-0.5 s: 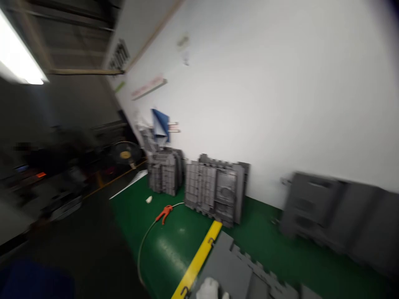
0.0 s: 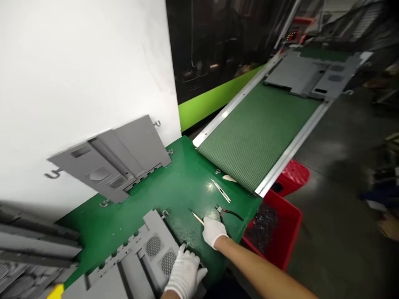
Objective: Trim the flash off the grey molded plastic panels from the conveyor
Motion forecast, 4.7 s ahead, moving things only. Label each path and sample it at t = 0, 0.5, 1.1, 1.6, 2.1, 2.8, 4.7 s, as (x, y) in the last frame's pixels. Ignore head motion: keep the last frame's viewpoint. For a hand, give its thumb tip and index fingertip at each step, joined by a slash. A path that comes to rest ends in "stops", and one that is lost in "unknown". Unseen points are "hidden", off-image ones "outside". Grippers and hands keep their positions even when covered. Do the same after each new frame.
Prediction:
grey molded plastic panel: (128, 270) (131, 263) (133, 296) (139, 297) (141, 298) (141, 295) (134, 295)
slim silver utility knife: (198, 218) (215, 194) stops
black and red cutting pliers: (227, 213) (221, 209) (219, 278) (214, 284) (214, 284) (213, 282) (211, 272)
left hand: (205, 268)/(198, 265) (208, 256)/(195, 264) (205, 261)/(202, 266) (204, 256)/(201, 261) (206, 264)/(206, 265) (206, 264)/(207, 265) (206, 259)/(206, 259)
right hand: (207, 229)/(205, 226) (219, 213)/(226, 201) (237, 298)/(227, 288) outside/(220, 296) outside/(220, 296) (218, 291)/(219, 291) (209, 276)/(218, 286)

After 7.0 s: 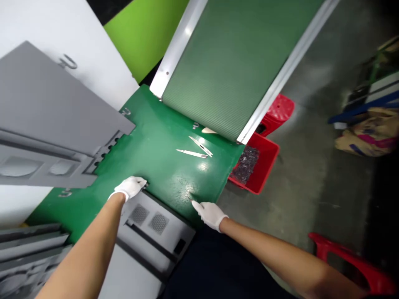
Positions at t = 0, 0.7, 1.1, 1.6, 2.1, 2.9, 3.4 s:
grey molded plastic panel: (137, 253) (132, 255) (131, 256) (131, 259) stops
black and red cutting pliers: (196, 203) (148, 192) stops
right hand: (193, 202)/(198, 216) (143, 195)/(157, 201) stops

